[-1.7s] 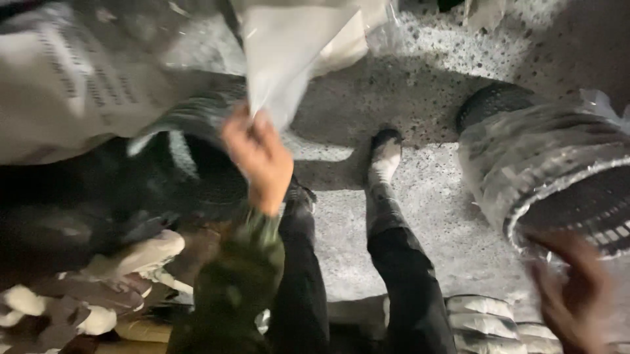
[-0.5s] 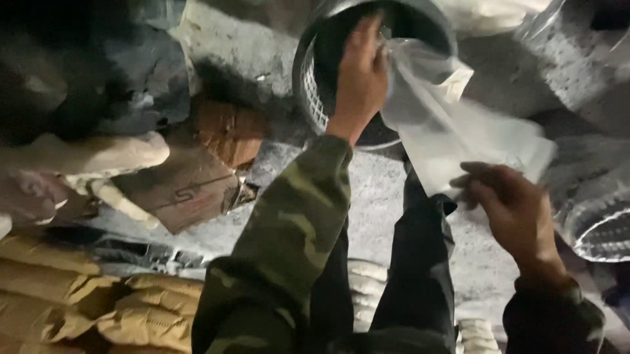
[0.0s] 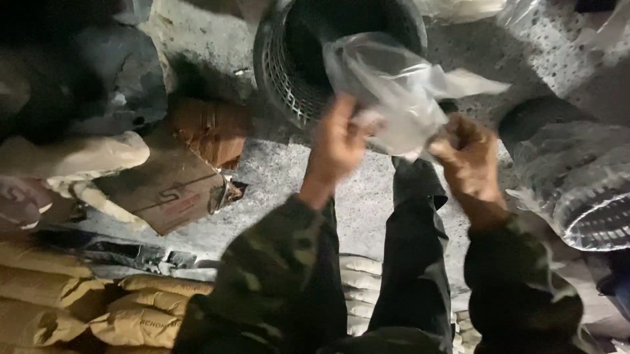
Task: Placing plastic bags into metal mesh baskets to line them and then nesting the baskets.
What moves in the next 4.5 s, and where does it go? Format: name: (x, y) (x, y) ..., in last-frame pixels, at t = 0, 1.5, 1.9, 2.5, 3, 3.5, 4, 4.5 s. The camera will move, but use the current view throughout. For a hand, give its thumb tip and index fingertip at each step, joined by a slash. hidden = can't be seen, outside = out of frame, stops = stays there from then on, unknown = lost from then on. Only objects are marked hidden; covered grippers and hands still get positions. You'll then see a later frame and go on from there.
clear plastic bag: (394, 93) (357, 90) (345, 89) (339, 109) (344, 100) (367, 84) (379, 86) (377, 70)
dark mesh basket: (340, 54) (340, 54) (340, 54) (340, 54) (340, 54) (340, 54) (340, 54) (374, 75)
left hand: (366, 112)/(370, 91) (304, 140)/(299, 133) (296, 139)/(289, 130) (265, 128)/(260, 116) (293, 97)/(273, 79) (290, 25)/(269, 20) (272, 122)/(269, 110) (416, 74)/(367, 32)
right hand: (431, 137)/(436, 139) (476, 95)/(504, 70) (402, 132)/(387, 113) (421, 97)/(419, 93) (427, 61)/(429, 48) (445, 6)/(445, 9) (483, 87)/(482, 70) (467, 69)/(478, 49)

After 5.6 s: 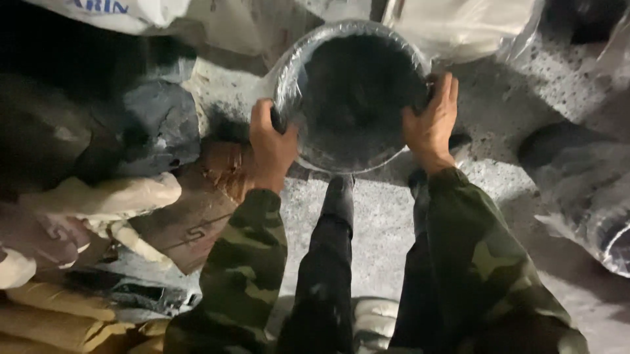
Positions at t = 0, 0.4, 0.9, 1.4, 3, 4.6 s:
clear plastic bag: (352, 96) (350, 99) (352, 98) (352, 89) outside (600, 230)
dark mesh basket: (352, 100) (351, 106) (353, 103) (354, 94) outside (607, 243)
left hand: (293, 119)/(277, 106) (292, 122)/(278, 106) (288, 119)/(276, 106) (283, 114)/(271, 94) outside (533, 68)/(530, 65)

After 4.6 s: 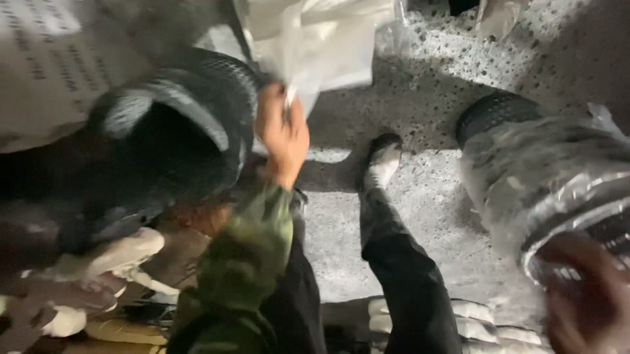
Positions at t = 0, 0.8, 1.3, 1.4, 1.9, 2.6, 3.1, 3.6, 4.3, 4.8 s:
clear plastic bag: (305, 54) (124, 192) (202, 171) (176, 174) (178, 168) (113, 208) (165, 171) (179, 169) (132, 193) (115, 201)
left hand: (293, 93)/(289, 90) (69, 211)/(47, 215) (158, 139)/(148, 129) (130, 151)/(115, 142) (165, 189)/(170, 185) (74, 213)/(29, 219) (158, 225)/(144, 215) (143, 219)/(140, 209) (63, 212)/(40, 218) (50, 179)/(53, 176)
right hand: (494, 256)/(496, 229) (199, 190)/(210, 178) (211, 214)/(225, 208) (203, 217)/(215, 210) (186, 203)/(213, 196) (142, 188)/(163, 177) (217, 133)/(234, 134) (240, 114)/(242, 117) (221, 152)/(180, 155) unknown

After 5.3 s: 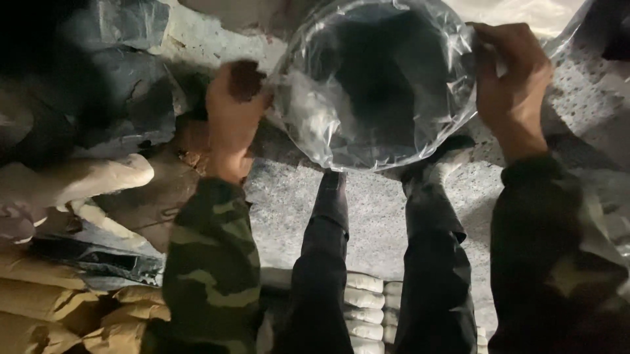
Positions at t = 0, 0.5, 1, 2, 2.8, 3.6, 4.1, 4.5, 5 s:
clear plastic bag: (372, 84) (389, 57) (398, 66) (389, 88) outside outside outside outside outside
dark mesh basket: (376, 84) (390, 62) (390, 77) (383, 89) outside outside outside outside outside
left hand: (269, 83)/(258, 65) (425, 39)/(363, 14) (402, 67)/(381, 43) (323, 117)/(299, 104) outside outside outside outside outside
right hand: (486, 37)/(475, 34) (499, 57)/(495, 48) (475, 86)/(494, 74) (494, 84)/(521, 70) outside outside outside outside outside

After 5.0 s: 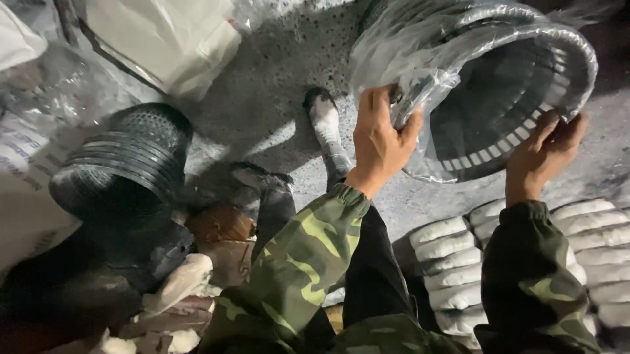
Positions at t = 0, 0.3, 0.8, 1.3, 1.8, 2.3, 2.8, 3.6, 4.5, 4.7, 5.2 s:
clear plastic bag: (492, 98) (479, 98) (399, 190) stops
dark mesh basket: (502, 103) (486, 102) (406, 201) stops
clear plastic bag: hidden hidden (173, 56) (164, 87) (75, 314) (92, 349) outside (106, 265) (124, 224) (119, 248) (124, 248)
left hand: (421, 109)/(394, 87) (415, 112)/(385, 97) (182, 69)/(150, 61) (189, 105)/(179, 102) (75, 333)/(47, 335) outside outside (104, 263)/(86, 256) (88, 255)/(96, 254) (81, 259)/(87, 259) (80, 265)/(72, 262)
right hand: (554, 113)/(558, 109) (539, 128)/(557, 116) (358, 209)/(362, 195) (264, 197)/(268, 174) (132, 294)/(85, 230) (148, 294)/(153, 252) (96, 319)/(89, 295) (115, 307)/(106, 290) (183, 227)/(208, 223) (150, 259)/(164, 240) (201, 244)/(198, 209)

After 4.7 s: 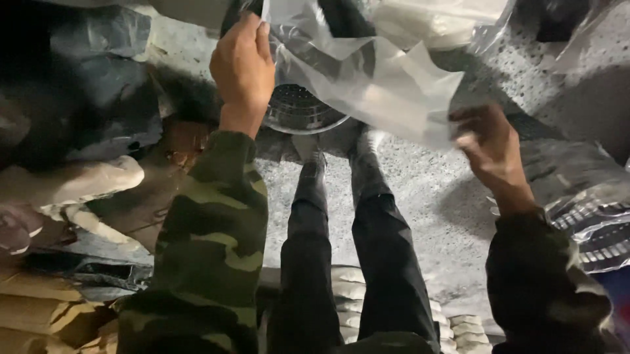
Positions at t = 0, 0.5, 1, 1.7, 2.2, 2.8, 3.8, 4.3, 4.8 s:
clear plastic bag: (369, 74) (359, 77) (386, 95) (349, 65) (353, 70) (318, 94) (332, 74) (318, 85) (329, 92)
left hand: (264, 22)/(259, 28) (246, 24)/(240, 8) (251, 41)/(250, 30) (320, 80)/(323, 66) (358, 133)/(348, 114) (229, 94)/(230, 85) (310, 108)/(303, 86) (301, 150)/(300, 134) (267, 153)/(266, 141)
right hand: (459, 127)/(462, 121) (402, 148)/(418, 117) (431, 174)/(426, 168) (371, 116)/(370, 102) (375, 117)/(381, 111) (394, 112)/(403, 118) (408, 62)/(405, 46) (440, 36)/(437, 41) (439, 42)/(435, 41)

